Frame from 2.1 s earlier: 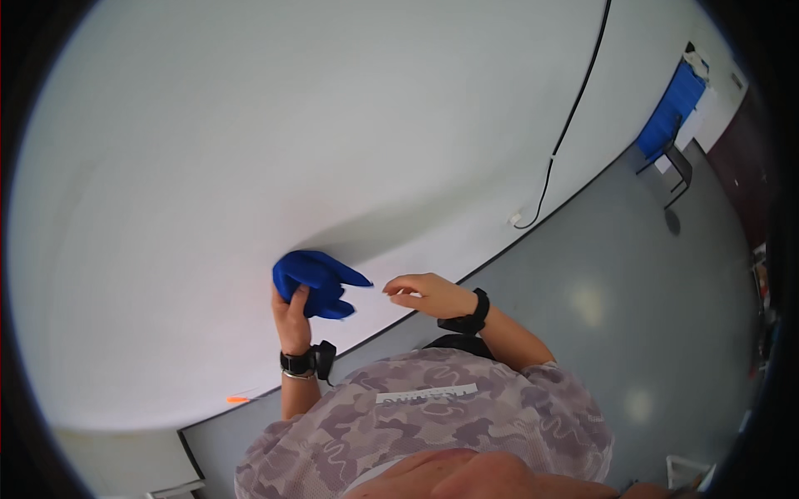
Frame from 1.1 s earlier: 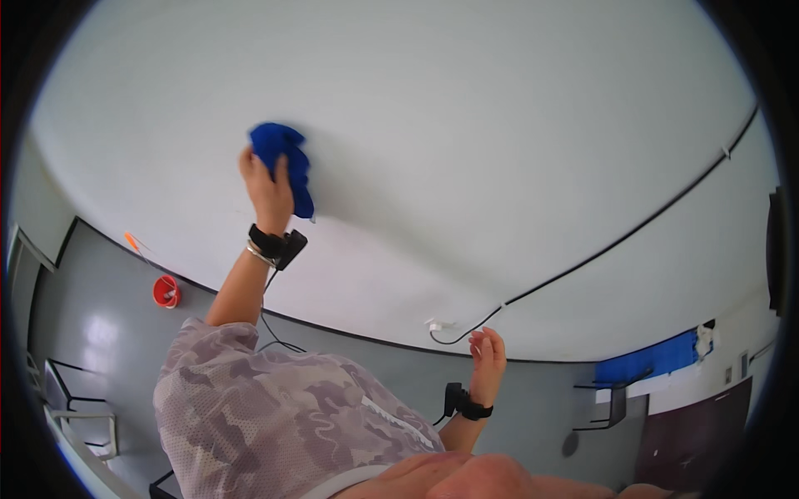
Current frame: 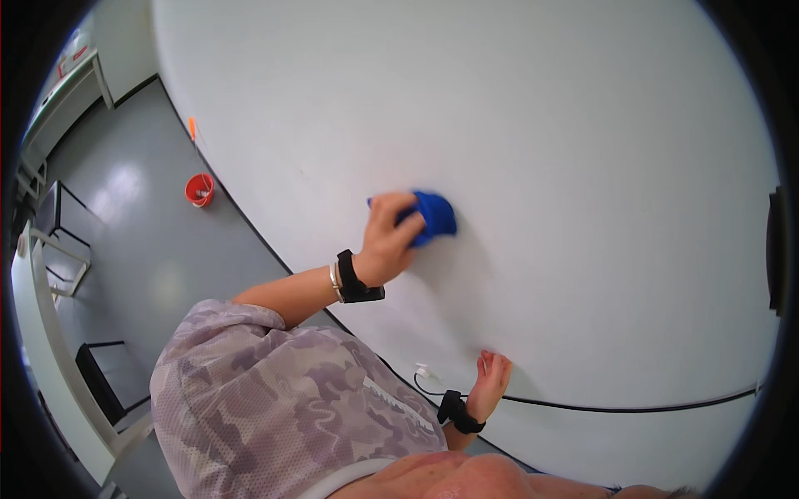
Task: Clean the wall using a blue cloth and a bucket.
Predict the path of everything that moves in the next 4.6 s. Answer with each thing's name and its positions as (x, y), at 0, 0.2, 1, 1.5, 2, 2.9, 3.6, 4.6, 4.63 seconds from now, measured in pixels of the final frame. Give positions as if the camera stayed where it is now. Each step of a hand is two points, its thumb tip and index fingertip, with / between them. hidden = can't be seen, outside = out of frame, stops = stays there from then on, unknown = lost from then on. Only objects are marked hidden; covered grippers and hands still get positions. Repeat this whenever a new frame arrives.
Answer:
blue cloth: (427, 217) (416, 223) (383, 211) (364, 191) (375, 119) (456, 281) (484, 248) (468, 280) (467, 289)
left hand: (408, 228)/(425, 214) (399, 227)/(412, 227) (367, 222)/(375, 212) (378, 211)/(365, 183) (375, 138)/(374, 109) (450, 286)/(464, 288) (473, 249)/(489, 249) (446, 289)/(472, 278) (443, 298)/(467, 284)
right hand: (498, 355)/(493, 353) (501, 356)/(497, 353) (507, 352)/(502, 349) (505, 355)/(498, 351) (503, 351)/(497, 346) (519, 377)/(517, 370) (520, 364)/(512, 357) (469, 334)/(478, 308) (465, 327)/(476, 302)

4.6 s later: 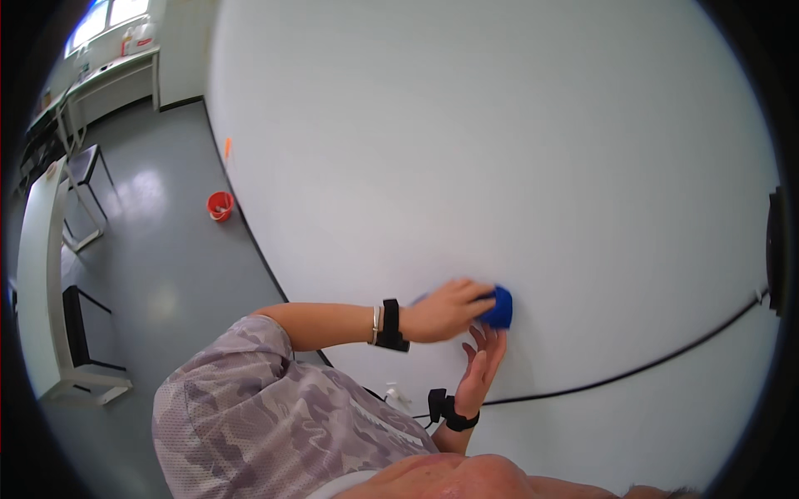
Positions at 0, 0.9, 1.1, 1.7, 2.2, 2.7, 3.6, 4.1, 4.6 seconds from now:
blue cloth: (489, 307) (475, 272) (480, 288) (476, 291) (395, 179) (367, 176) (369, 176) (380, 250) (418, 260)
left hand: (465, 316)/(490, 301) (170, 230)/(176, 225) (203, 183)/(209, 181) (251, 103)/(256, 103) (278, 57)/(281, 57) (282, 54)/(282, 56) (275, 48)/(278, 50) (270, 35)/(272, 37) (279, 41)/(283, 42)
right hand: (485, 346)/(495, 325) (472, 266)/(497, 273) (483, 286)/(504, 294) (492, 276)/(507, 309) (402, 171)/(421, 189) (371, 171)/(379, 182) (358, 187)/(368, 170) (407, 257)/(416, 273) (455, 264)/(462, 284)

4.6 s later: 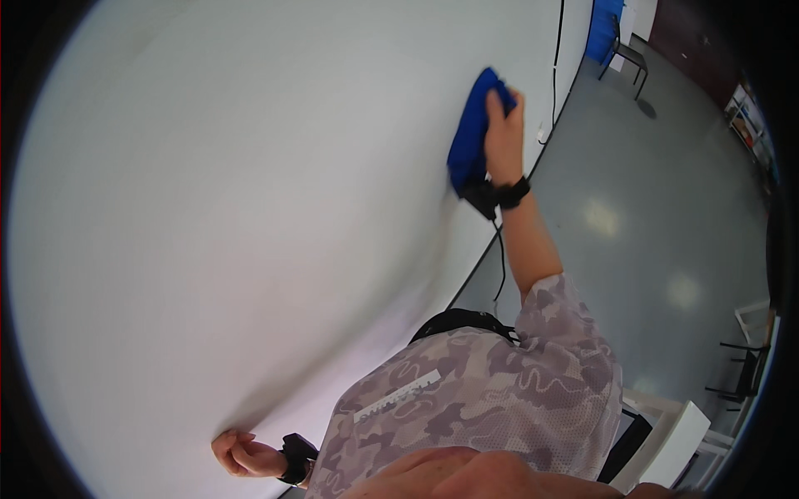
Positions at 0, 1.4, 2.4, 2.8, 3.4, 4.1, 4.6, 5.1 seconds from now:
blue cloth: (476, 128) (467, 188) (370, 254) (404, 204) (426, 204) (424, 229) (399, 261) (400, 239)
left hand: (233, 439)/(232, 433) (221, 428)/(224, 423) (235, 397)/(239, 392) (236, 399)/(236, 389) (279, 366)/(284, 358) (259, 399)/(255, 386) (242, 438)/(237, 432) (232, 437)/(231, 430)
right hand: (484, 93)/(491, 89) (465, 168)/(470, 163) (371, 264)/(370, 251) (397, 206)/(402, 196) (438, 183)/(445, 171) (426, 214)/(437, 202) (393, 275)/(404, 262) (401, 250)/(411, 239)

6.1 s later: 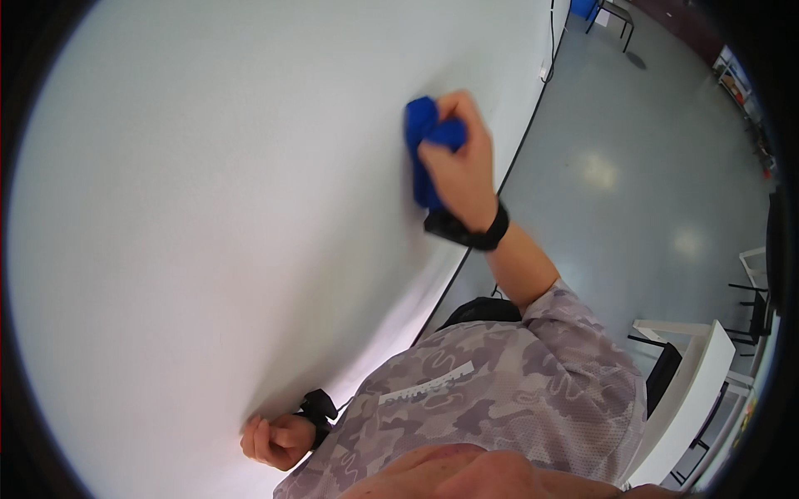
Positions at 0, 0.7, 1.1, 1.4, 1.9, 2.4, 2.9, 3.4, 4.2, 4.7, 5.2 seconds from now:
blue cloth: (427, 145) (381, 190) (447, 134) (383, 232) (454, 172) (424, 217) (398, 223) (461, 68) (395, 225) (385, 228) (335, 340)
left hand: (259, 425)/(257, 419) (266, 426)/(260, 418) (269, 434)/(266, 425) (268, 430)/(264, 422) (268, 427)/(263, 420) (267, 426)/(261, 420) (270, 433)/(266, 424) (292, 448)/(277, 431) (277, 414)/(273, 408) (264, 434)/(258, 424) (245, 443)/(240, 438)
right hand: (426, 143)/(436, 124) (391, 207)/(391, 197) (446, 118)/(460, 105) (381, 245)/(384, 248) (448, 167)/(464, 162) (421, 223)/(429, 218) (386, 245)/(397, 249) (452, 73)/(470, 59) (387, 228)/(391, 228) (379, 235)/(386, 227) (341, 340)/(332, 345)

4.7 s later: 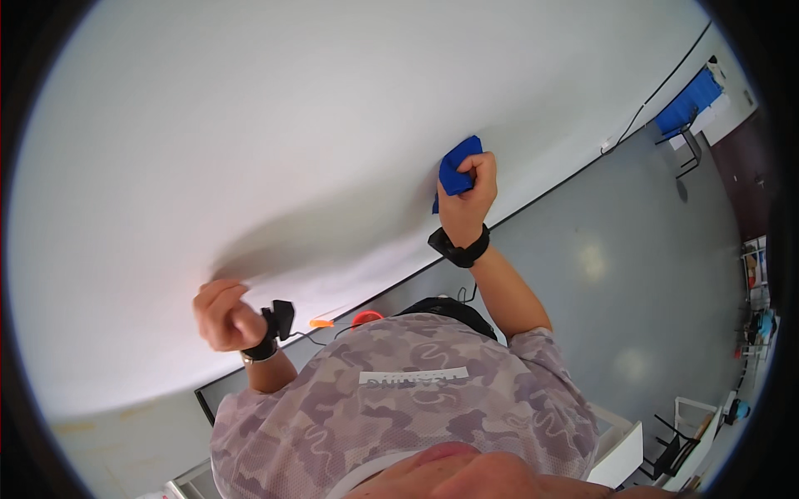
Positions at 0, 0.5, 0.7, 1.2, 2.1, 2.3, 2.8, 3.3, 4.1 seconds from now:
blue cloth: (457, 168) (352, 240) (416, 208) (343, 236) (422, 222) (420, 217) (520, 155) (342, 231) (360, 211)
left hand: (232, 298)/(235, 282) (197, 303)/(197, 293) (202, 299)/(204, 293) (205, 301)/(207, 295) (197, 308)/(198, 300) (197, 304)/(197, 297) (196, 305)/(198, 296) stops
right hand: (446, 171)/(459, 168) (355, 244)/(349, 242) (430, 182)/(442, 179) (347, 242)/(341, 238) (425, 211)/(430, 208) (405, 210)/(419, 210) (515, 153)/(535, 157) (339, 238)/(334, 240) (366, 221)/(359, 218)

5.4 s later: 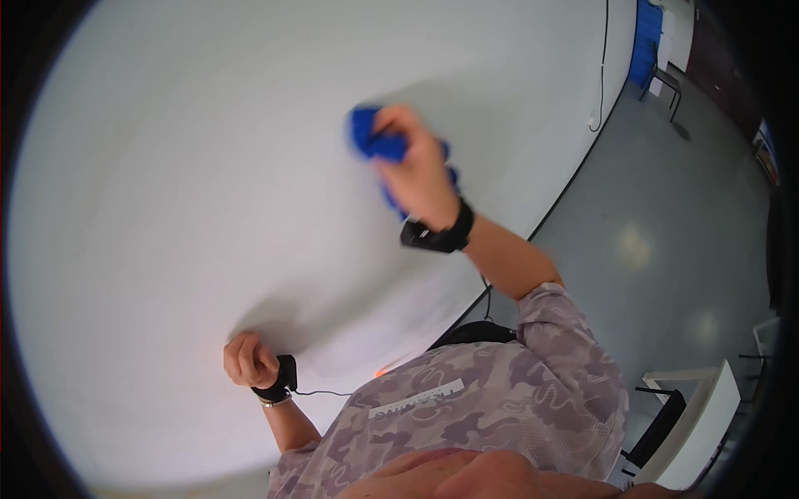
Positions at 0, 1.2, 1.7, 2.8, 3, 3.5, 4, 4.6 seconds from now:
blue cloth: (385, 143) (401, 252) (355, 284) (378, 264) (385, 256) (363, 284) (350, 224) (375, 264)
left hand: (253, 344)/(253, 333) (247, 346)/(248, 334) (247, 346)/(247, 335) (262, 366)/(266, 355) (267, 379)/(269, 369) (290, 372)/(291, 366) (225, 353)/(223, 344) (200, 337)/(187, 336)
right hand: (370, 151)/(377, 131) (390, 261)/(395, 253) (356, 282)/(355, 277) (370, 270)/(373, 265) (379, 257)/(379, 252) (361, 275)/(366, 269) (353, 228)/(348, 217) (370, 270)/(362, 266)

